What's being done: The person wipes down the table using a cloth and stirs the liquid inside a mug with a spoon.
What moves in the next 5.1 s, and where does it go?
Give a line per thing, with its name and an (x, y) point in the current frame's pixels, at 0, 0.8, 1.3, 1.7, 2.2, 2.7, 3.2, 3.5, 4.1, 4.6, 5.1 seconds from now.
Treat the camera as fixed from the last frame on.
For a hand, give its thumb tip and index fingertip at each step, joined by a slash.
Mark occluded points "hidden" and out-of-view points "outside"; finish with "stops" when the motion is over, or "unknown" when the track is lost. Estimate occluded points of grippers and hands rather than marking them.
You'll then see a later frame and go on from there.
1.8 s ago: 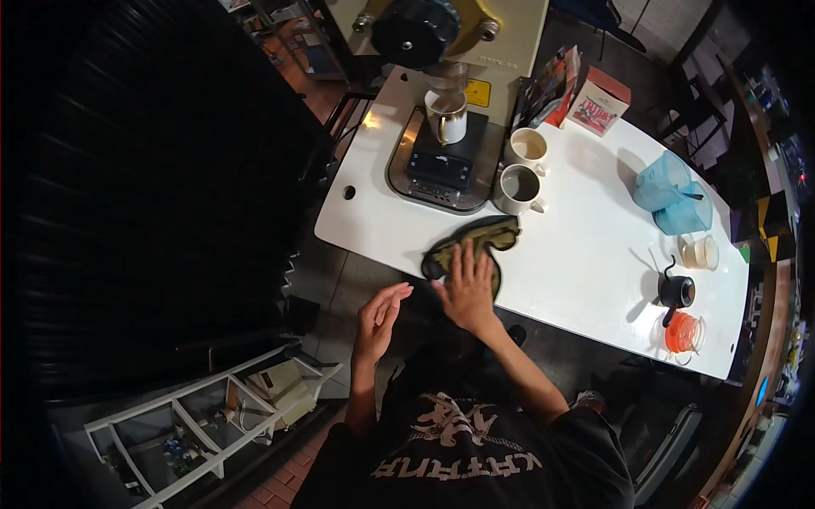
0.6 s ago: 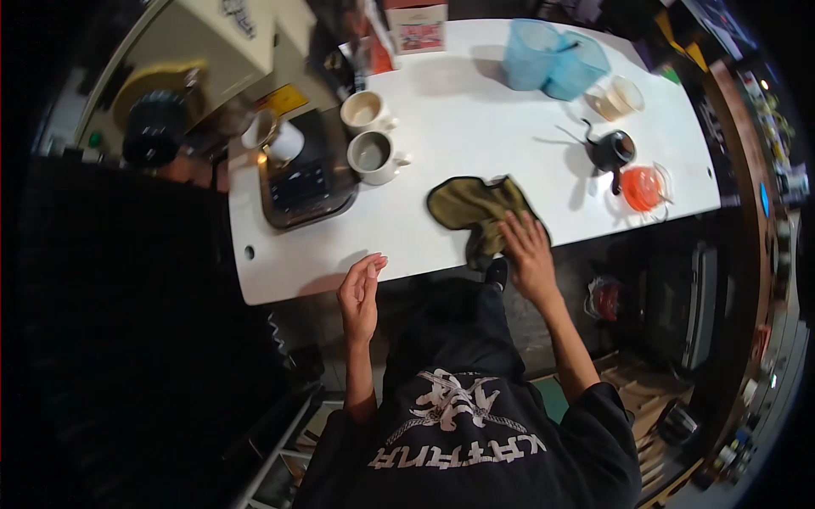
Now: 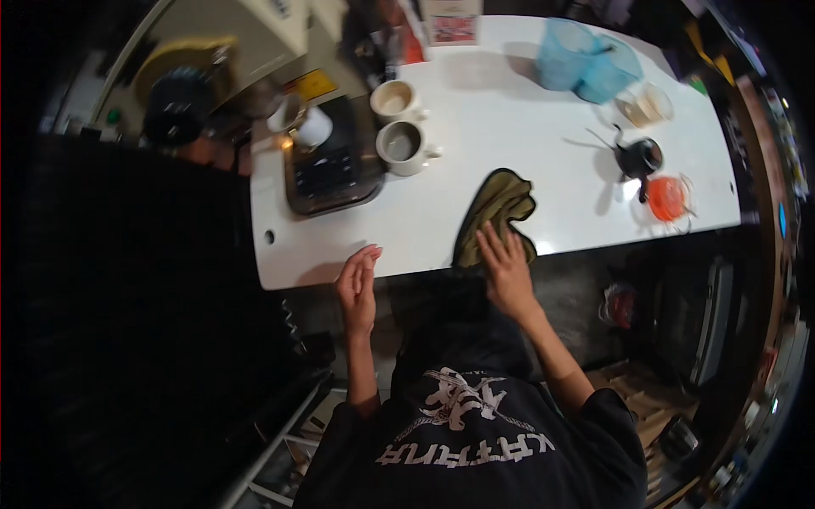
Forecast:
olive green cloth: (497, 216) (280, 272) (477, 224) (601, 210) (632, 213) (654, 227) (650, 210) (635, 191) (635, 198) (657, 191) (657, 191)
glass pitcher of orange-red liquid: (667, 199) (667, 199) (667, 199) (667, 199) (667, 199) (667, 199) (667, 199) (667, 199) (667, 199) (670, 199) (693, 203)
left hand: (368, 259)/(374, 248) (309, 341)/(305, 331) (454, 256)/(458, 240) (588, 267)/(592, 247) (627, 257)/(628, 234) (647, 266)/(648, 242) (630, 243)/(639, 219) (603, 221)/(615, 195) (610, 189)/(610, 174) (649, 187)/(637, 183) (646, 166)/(641, 184)
right hand: (494, 272)/(481, 232) (305, 300)/(283, 282) (486, 264)/(483, 233) (598, 248)/(606, 223) (632, 252)/(637, 224) (651, 269)/(657, 242) (642, 251)/(647, 226) (631, 223)/(633, 203) (685, 234)/(689, 226) (683, 227)/(675, 227) (701, 229)/(695, 234)

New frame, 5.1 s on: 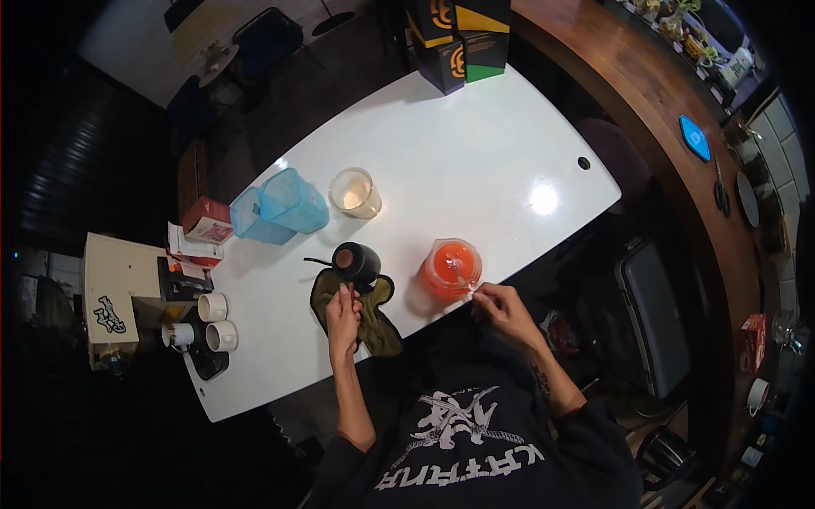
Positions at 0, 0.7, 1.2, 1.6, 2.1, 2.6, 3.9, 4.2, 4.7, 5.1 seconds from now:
olive green cloth: (363, 316) (363, 316) (363, 316) (363, 316) (363, 316) (340, 302) (434, 238) (364, 277) (288, 291) (289, 288)
black gooseneck kettle: (355, 263) (433, 205) (501, 144) (509, 143) stops
glass pitcher of orange-red liquid: (452, 268) (574, 206) (575, 191) stops
left hand: (344, 282)/(359, 296) (411, 224)/(422, 246) (485, 150)/(488, 171) (495, 148)/(495, 170) (417, 234)/(420, 239) (294, 343)/(303, 342) (322, 331)/(330, 331) (298, 347)/(306, 347) (274, 370)/(281, 368) (281, 359)/(290, 358)
right hand: (474, 295)/(471, 303) (589, 229)/(583, 244) (590, 214)/(583, 226) (593, 212)/(585, 214) (446, 289)/(442, 272) (333, 329)/(320, 302) (413, 255)/(418, 223) (336, 300)/(350, 263) (272, 332)/(266, 303) (286, 310)/(276, 292)

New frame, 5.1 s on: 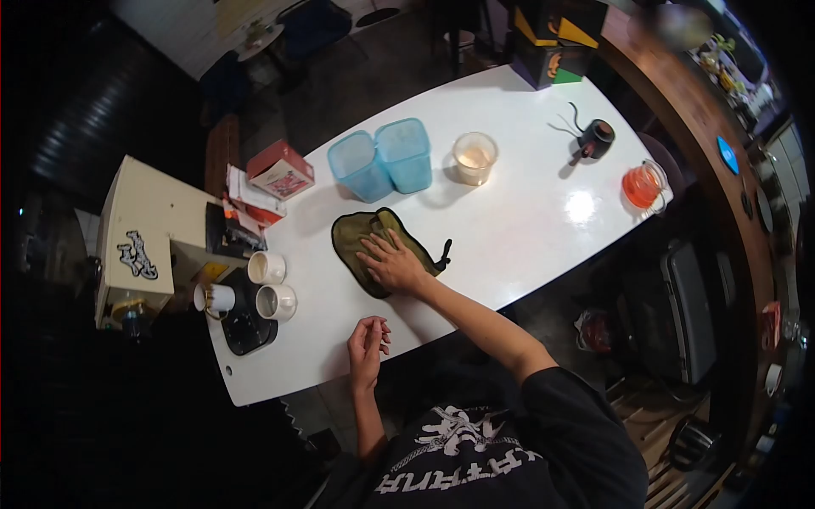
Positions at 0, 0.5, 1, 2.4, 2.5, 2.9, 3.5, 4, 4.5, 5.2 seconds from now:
olive green cloth: (379, 248) (532, 221) (599, 195) (527, 206) (514, 215) (465, 226) (366, 239) (317, 228) (322, 262) (320, 260)
left hand: (378, 322)/(385, 323) (460, 292)/(464, 294) (509, 276)/(510, 279) (478, 318)/(482, 313) (478, 313)/(483, 309) (436, 319)/(442, 314) (338, 355)/(344, 349) (315, 368)/(321, 362) (317, 355)/(325, 351) (308, 331)/(316, 326)
right hand: (370, 274)/(360, 253) (527, 241)/(529, 215) (595, 208)/(601, 189) (518, 236)/(522, 205) (505, 249)/(505, 218) (447, 246)/(448, 215) (343, 264)/(348, 232) (302, 255)/(294, 232) (319, 293)/(307, 274) (308, 287)/(296, 269)

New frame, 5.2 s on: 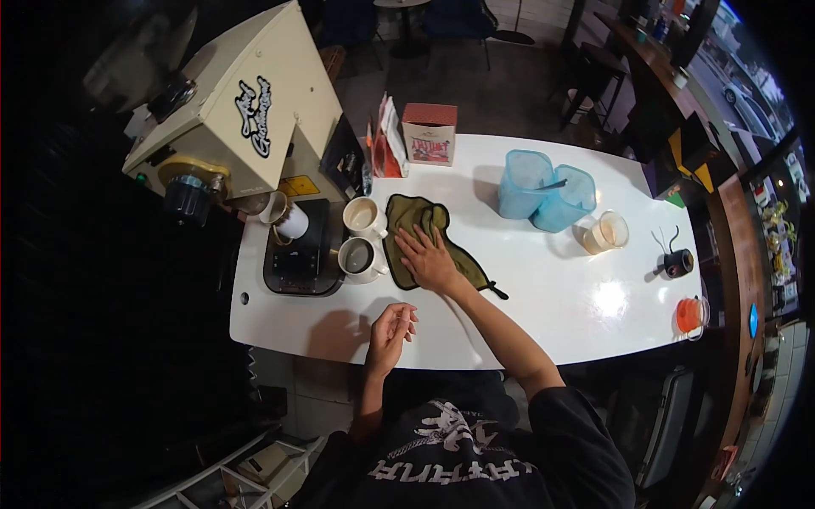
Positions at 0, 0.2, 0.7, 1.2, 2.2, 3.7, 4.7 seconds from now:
olive green cloth: (428, 242) (419, 225) (426, 237) (433, 251) (423, 234) (387, 265) (473, 286)
white mug of dark liquid: (359, 258) (359, 258) (359, 258) (359, 258) (363, 258) (314, 317) (337, 288)
left hand: (408, 312)/(415, 310) (387, 318)/(394, 315) (366, 313)/(371, 310) (355, 294)/(343, 274) (382, 276)/(343, 238) (335, 331)/(286, 304) (361, 301)/(317, 269)
right hand: (403, 262)/(399, 237) (396, 244)/(392, 222) unknown

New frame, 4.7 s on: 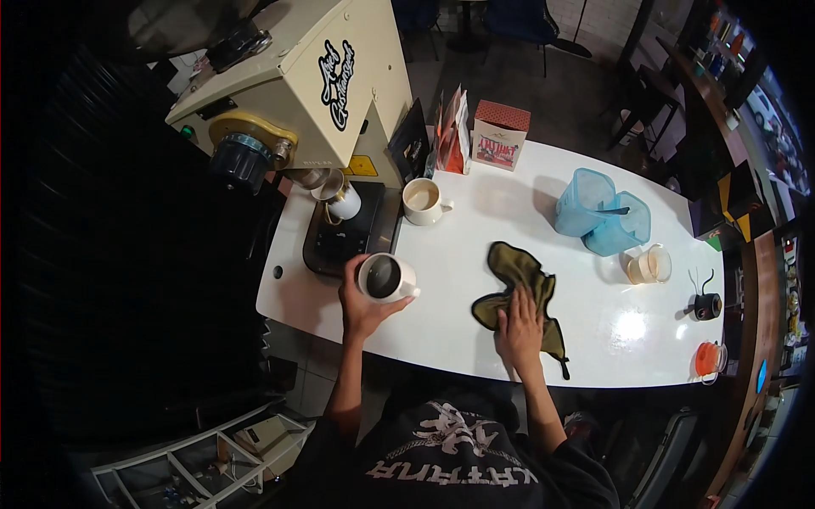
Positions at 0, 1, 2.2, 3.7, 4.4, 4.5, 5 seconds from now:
olive green cloth: (521, 298) (529, 291) (493, 318) (468, 303) (639, 339) (660, 345) (673, 347)
white mug of dark liquid: (386, 279) (392, 228) (414, 235) stops
left hand: (411, 296)/(370, 256) (417, 247)/(386, 209) (433, 254)/(406, 214) (431, 267)/(400, 217) (480, 300)/(477, 287) (493, 304)/(490, 291) (519, 326)/(516, 313)
right hand: (501, 313)/(518, 290) (491, 304)/(509, 275) (478, 345)/(482, 316) (438, 327)/(437, 299) (630, 348)/(639, 330) (651, 356)/(662, 340) (659, 357)/(672, 343)

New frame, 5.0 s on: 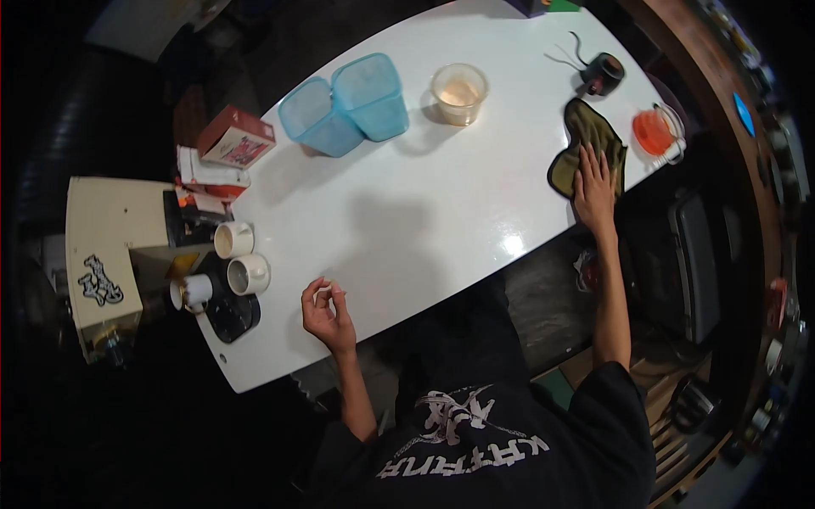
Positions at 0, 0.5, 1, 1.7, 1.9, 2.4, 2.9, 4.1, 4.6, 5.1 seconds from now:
olive green cloth: (587, 150) (495, 192) (385, 262) (244, 368) (239, 375) (293, 341) (495, 226) (688, 269) (724, 267) hidden
left hand: (335, 287)/(321, 279) (377, 320)/(365, 308) (345, 385)/(334, 372) (326, 450)/(318, 445) (329, 455)/(321, 449) (334, 418)/(328, 408) (443, 344)/(440, 320) (634, 301)/(640, 289) (627, 291)/(633, 276) (530, 258)/(529, 241)
right hand: (578, 173)/(583, 147) (476, 219)/(476, 190) (375, 297)/(364, 267) (259, 384)/(243, 381) (259, 390)/(245, 390) (319, 356)/(290, 352) (492, 263)/(493, 231) (696, 272)/(698, 265) (674, 262)/(675, 260) (582, 181)/(577, 171)

